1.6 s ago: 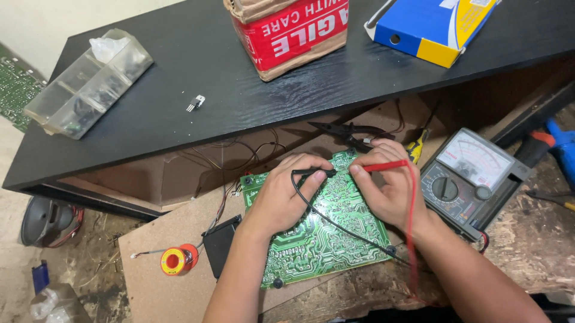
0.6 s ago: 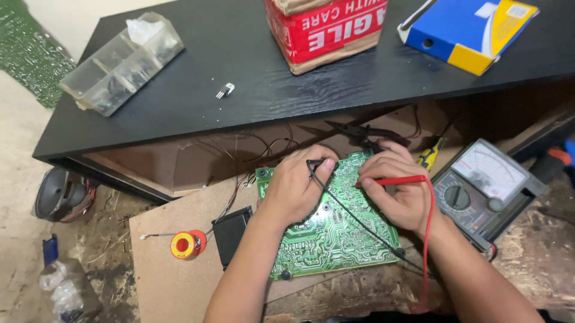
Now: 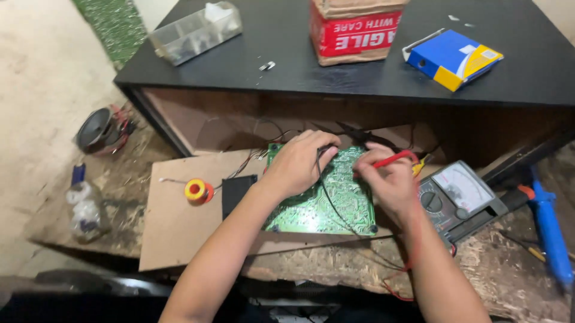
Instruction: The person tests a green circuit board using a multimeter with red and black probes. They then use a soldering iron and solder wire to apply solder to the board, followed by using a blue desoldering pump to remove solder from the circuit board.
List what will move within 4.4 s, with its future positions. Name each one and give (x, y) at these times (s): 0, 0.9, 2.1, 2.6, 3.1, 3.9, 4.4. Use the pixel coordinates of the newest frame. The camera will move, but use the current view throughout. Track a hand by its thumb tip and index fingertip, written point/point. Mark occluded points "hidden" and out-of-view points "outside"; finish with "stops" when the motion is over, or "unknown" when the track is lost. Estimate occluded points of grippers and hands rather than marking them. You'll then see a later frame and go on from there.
green circuit board: (322, 191) (309, 199) (294, 221) (296, 219) (319, 244) (278, 192) (285, 196)
red multimeter probe: (390, 161) (391, 174) (457, 211) (378, 193) stops
black multimeter probe: (324, 150) (244, 210) (444, 168) (427, 151) stops
left hand: (335, 150)/(338, 144) (229, 231)/(233, 205) (274, 262)/(217, 240) (267, 241)/(256, 218) (301, 287)/(266, 248) (250, 200)/(234, 179) (264, 211)/(243, 193)
right hand: (358, 163)/(358, 171) (372, 170)/(362, 156) (439, 192)/(449, 184) (339, 220)/(341, 206) (371, 212)/(364, 213) (331, 187)/(325, 188) (336, 186)/(331, 180)

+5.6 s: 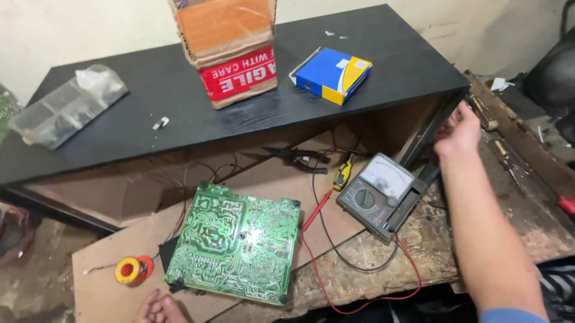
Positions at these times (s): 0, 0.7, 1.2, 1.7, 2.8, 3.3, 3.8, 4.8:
orange and yellow solder spool: (133, 270) (133, 270) (136, 264) (184, 291) (224, 240) (228, 234) (231, 236) (237, 232)
orange-handled soldering iron: hidden (473, 80) (439, 126) (388, 197) (393, 172) (347, 209) (338, 215) (338, 217)
left hand: (168, 300)/(155, 293) (165, 296)/(149, 289) (150, 270)/(118, 263) (199, 287)/(178, 282) (235, 246)/(212, 233) (237, 238)/(217, 224) (237, 236)/(218, 221) (241, 235)/(223, 218)
right hand: (463, 103)/(457, 110) (469, 74)/(481, 77) unknown

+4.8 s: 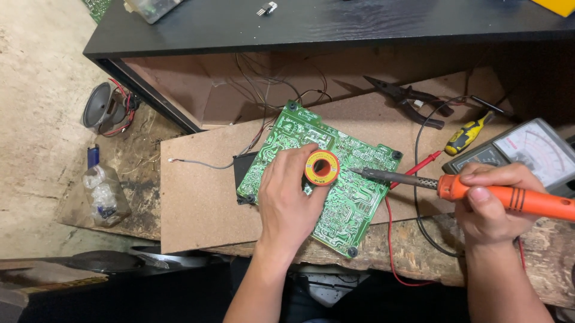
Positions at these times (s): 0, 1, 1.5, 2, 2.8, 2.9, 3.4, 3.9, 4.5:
orange and yellow solder spool: (322, 168) (321, 166) (254, 188) (345, 289) (293, 211) (289, 191) (305, 167) (311, 165) (312, 166)
orange-handled soldering iron: (455, 188) (462, 183) hidden hidden (506, 202) (503, 166) (455, 192) (455, 196) (452, 197)
left hand: (327, 173)/(313, 147) (325, 171)/(311, 146) (279, 180)/(250, 166) (378, 280)/(346, 260) (317, 208)/(299, 190) (308, 190)/(291, 168) (319, 174)/(297, 157) (322, 173)/(304, 159) (323, 173)/(306, 159)
right hand: (476, 188)/(480, 181) (489, 186)/(488, 178) unknown

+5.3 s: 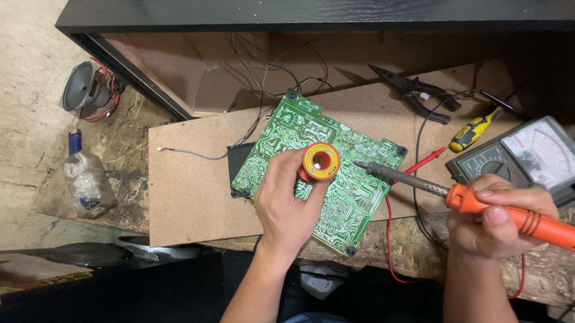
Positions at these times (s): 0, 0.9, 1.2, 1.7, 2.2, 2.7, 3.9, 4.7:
orange and yellow solder spool: (320, 161) (313, 163) (243, 177) (188, 169) stops
orange-handled soldering iron: (462, 198) (471, 197) (494, 193) outside outside outside (488, 246) (477, 193)
blue desoldering pump: hidden hidden hidden outside outside (434, 311) (363, 308) (217, 152)
left hand: (328, 168)/(310, 153) (326, 170)/(302, 155) (264, 171)/(229, 168) (211, 169)/(180, 163) outside/(401, 286) outside/(440, 295) outside/(367, 282) (196, 199)/(228, 110)
right hand: (495, 206)/(491, 200) (508, 207)/(506, 202) (543, 210)/(526, 196) outside outside outside (539, 317)/(506, 242) (508, 197)/(502, 185)

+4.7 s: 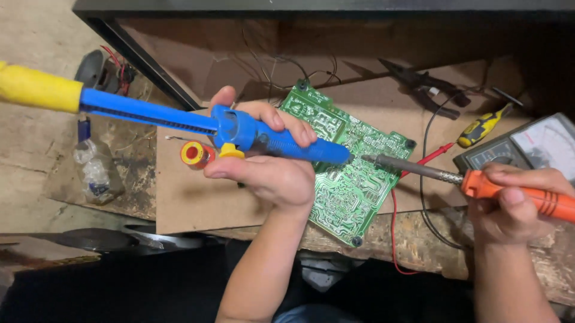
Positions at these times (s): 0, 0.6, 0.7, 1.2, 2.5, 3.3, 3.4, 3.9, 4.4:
orange-handled soldering iron: (477, 184) (471, 186) (471, 185) (465, 194) (465, 197) (511, 182) (470, 201) (361, 287) (492, 183)
blue desoldering pump: (225, 131) (235, 129) (236, 131) (240, 136) (265, 152) (301, 288) (319, 298) (360, 304) (100, 203)
left hand: (205, 174)/(236, 92) (221, 173)/(245, 95) (222, 174)/(246, 96) (226, 181)/(247, 101) (272, 206)/(274, 119) outside/(303, 277) (319, 320)/(321, 283) (344, 292)/(346, 280) (74, 288)/(129, 146)
right hand: (508, 188)/(503, 177) (501, 190)/(499, 181) (500, 190)/(500, 180) (496, 211)/(492, 192) (495, 215)/(488, 195) outside/(535, 180) (534, 260)/(487, 204) outside/(369, 307) (521, 198)/(521, 187)

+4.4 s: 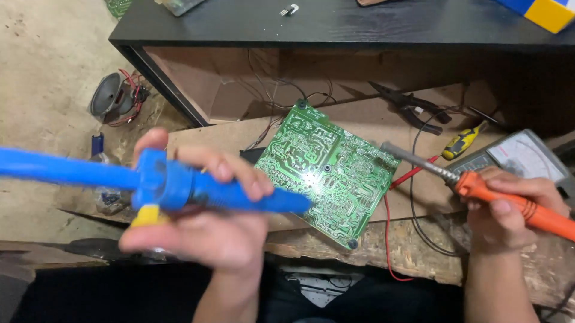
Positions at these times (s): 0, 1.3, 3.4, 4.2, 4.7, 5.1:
orange-handled soldering iron: (471, 186) (444, 203) (562, 187) (457, 180) stops
blue desoldering pump: (157, 182) (255, 139) (175, 231) (238, 149) (244, 148) (246, 146)
left hand: (143, 240)/(178, 142) (247, 174)/(260, 111) (153, 269)/(185, 204) (230, 188)/(241, 121) (237, 185)/(248, 122) (239, 184)/(251, 120)
right hand: (495, 198)/(495, 189) (463, 215)/(462, 205) (561, 185)/(570, 192) (482, 187)/(478, 174) (478, 188)/(477, 177) (479, 188)/(478, 179)

